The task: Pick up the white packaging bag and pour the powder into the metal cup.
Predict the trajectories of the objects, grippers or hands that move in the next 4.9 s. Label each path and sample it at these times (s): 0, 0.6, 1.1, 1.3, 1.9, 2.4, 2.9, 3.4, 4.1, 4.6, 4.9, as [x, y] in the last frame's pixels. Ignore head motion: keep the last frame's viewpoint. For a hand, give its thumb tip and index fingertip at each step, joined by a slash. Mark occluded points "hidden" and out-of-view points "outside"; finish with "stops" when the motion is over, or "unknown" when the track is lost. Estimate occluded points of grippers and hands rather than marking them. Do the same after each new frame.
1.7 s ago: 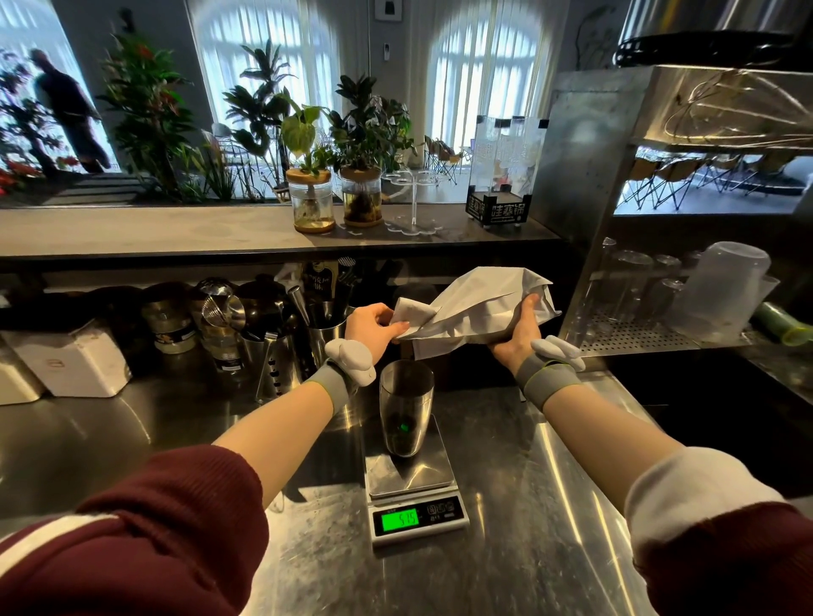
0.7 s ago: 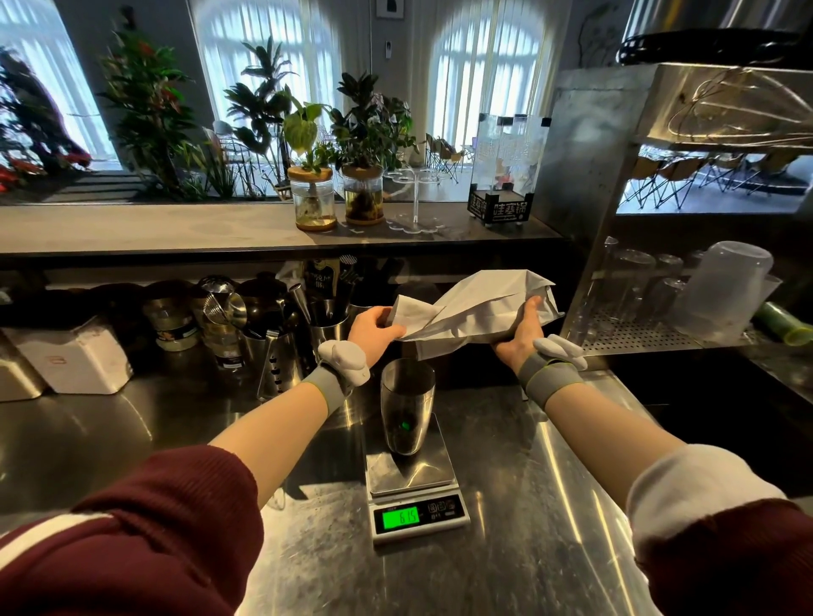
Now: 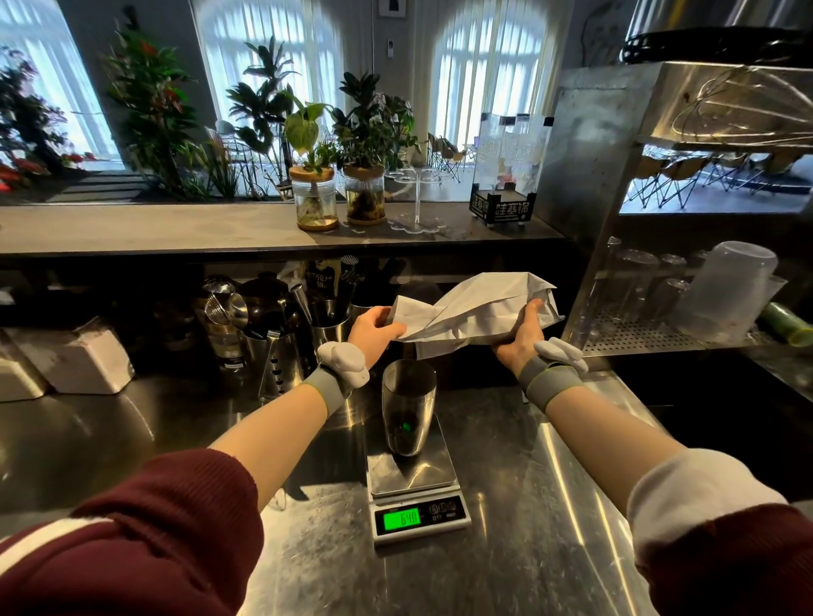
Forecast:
right hand: [529, 292]/[503, 296] [530, 288]/[501, 293] [528, 288]/[500, 292] [530, 288]/[501, 291] [528, 292]/[501, 299] [526, 293]/[500, 297] [530, 293]/[500, 294] [513, 290]/[493, 300] stops

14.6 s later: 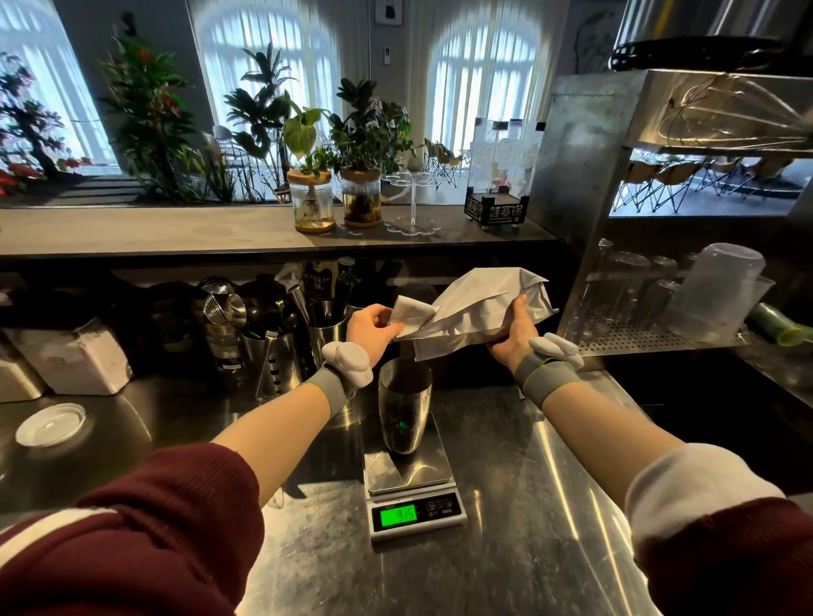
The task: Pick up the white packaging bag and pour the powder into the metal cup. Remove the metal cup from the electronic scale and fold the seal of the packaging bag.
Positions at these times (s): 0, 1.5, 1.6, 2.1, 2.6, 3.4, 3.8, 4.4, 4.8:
white packaging bag: [475, 311] [474, 313] [473, 313] [474, 313] [470, 317] [524, 357] [554, 417] [554, 414] [552, 403]
left hand: [400, 325]/[396, 318] [399, 330]/[394, 320] [399, 330]/[393, 318] [400, 330]/[393, 317] [396, 299]/[402, 306] [494, 318]/[492, 317] [527, 364]/[527, 364] [528, 358]/[523, 361] [447, 333]/[454, 335]
right hand: [512, 288]/[493, 298] [511, 290]/[494, 300] [511, 288]/[496, 299] [513, 289]/[499, 301] [511, 302]/[500, 309] [558, 379]/[541, 387] [587, 416]/[559, 429] [600, 425]/[564, 441] [556, 437]/[528, 440]

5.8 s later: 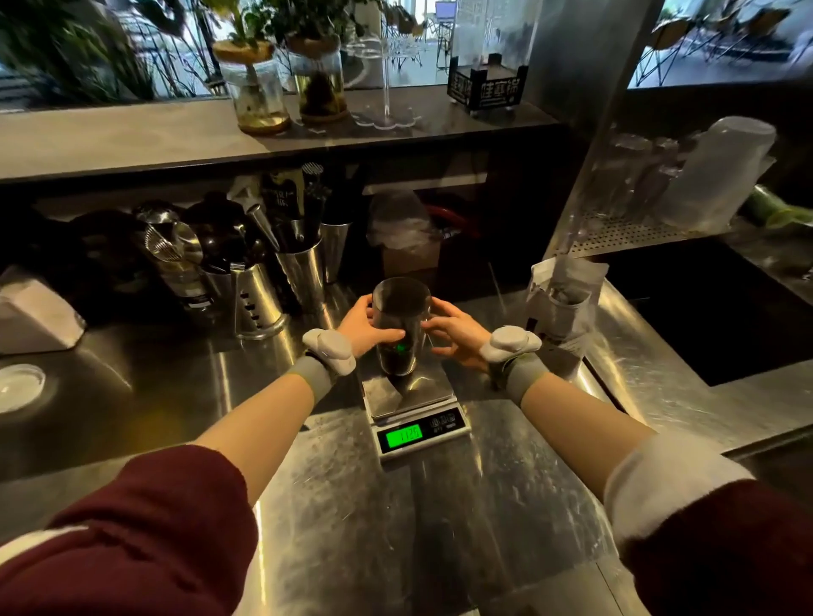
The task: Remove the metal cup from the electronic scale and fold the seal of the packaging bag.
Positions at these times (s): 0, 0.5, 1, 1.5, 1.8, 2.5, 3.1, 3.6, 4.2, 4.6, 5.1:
white packaging bag: [561, 309] [561, 309] [561, 309] [561, 309] [561, 309] [572, 329] [571, 326] [573, 326] [576, 327] [573, 328] [575, 294]
metal cup: [400, 325] [460, 307] [470, 327] [469, 337] stops
left hand: [402, 336]/[379, 301] [465, 317]/[443, 283] [472, 335]/[450, 302] [449, 319]/[439, 283] [503, 281]/[500, 244] [539, 298]/[541, 251] [539, 295]/[530, 285] [542, 294]/[533, 290] [550, 295]/[550, 293] [548, 295]/[545, 295] [545, 254]/[546, 252]
right hand: [423, 330]/[422, 300] [486, 318]/[481, 293] [491, 341]/[482, 319] [514, 350]/[503, 357] [590, 346]/[604, 351] [585, 302]/[586, 271] [583, 295]/[584, 279] [581, 294]/[586, 294] [574, 298]/[582, 299] [567, 295]/[580, 303] [590, 252]/[585, 258]

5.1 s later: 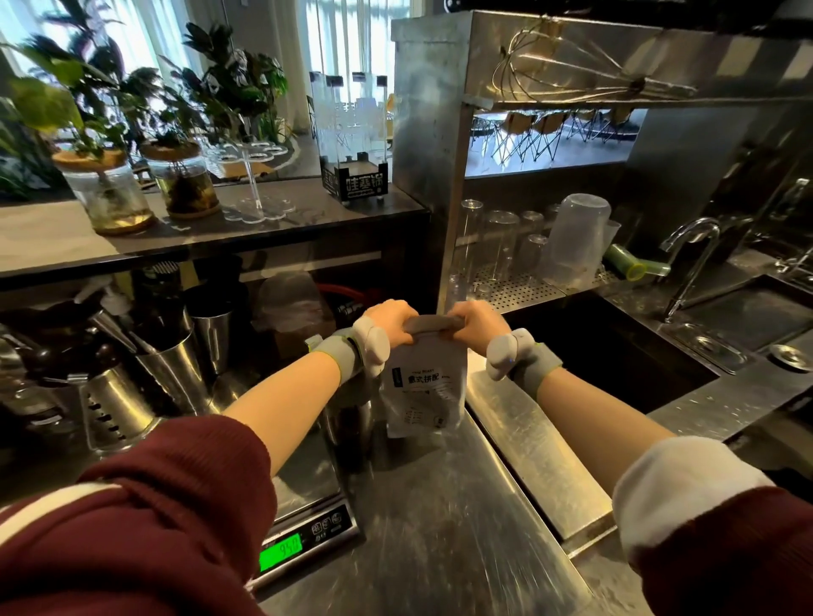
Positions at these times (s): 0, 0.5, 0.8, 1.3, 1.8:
white packaging bag: [424, 377] [375, 293] [295, 304] [163, 369] [132, 422]
left hand: [408, 336]/[411, 332] [335, 247]/[355, 248] [240, 255]/[259, 254] [101, 327]/[111, 323] [71, 387]/[82, 385]
right hand: [449, 329]/[446, 335] [402, 248]/[395, 248] [320, 253]/[312, 253] [184, 317]/[181, 313] [158, 369]/[151, 371]

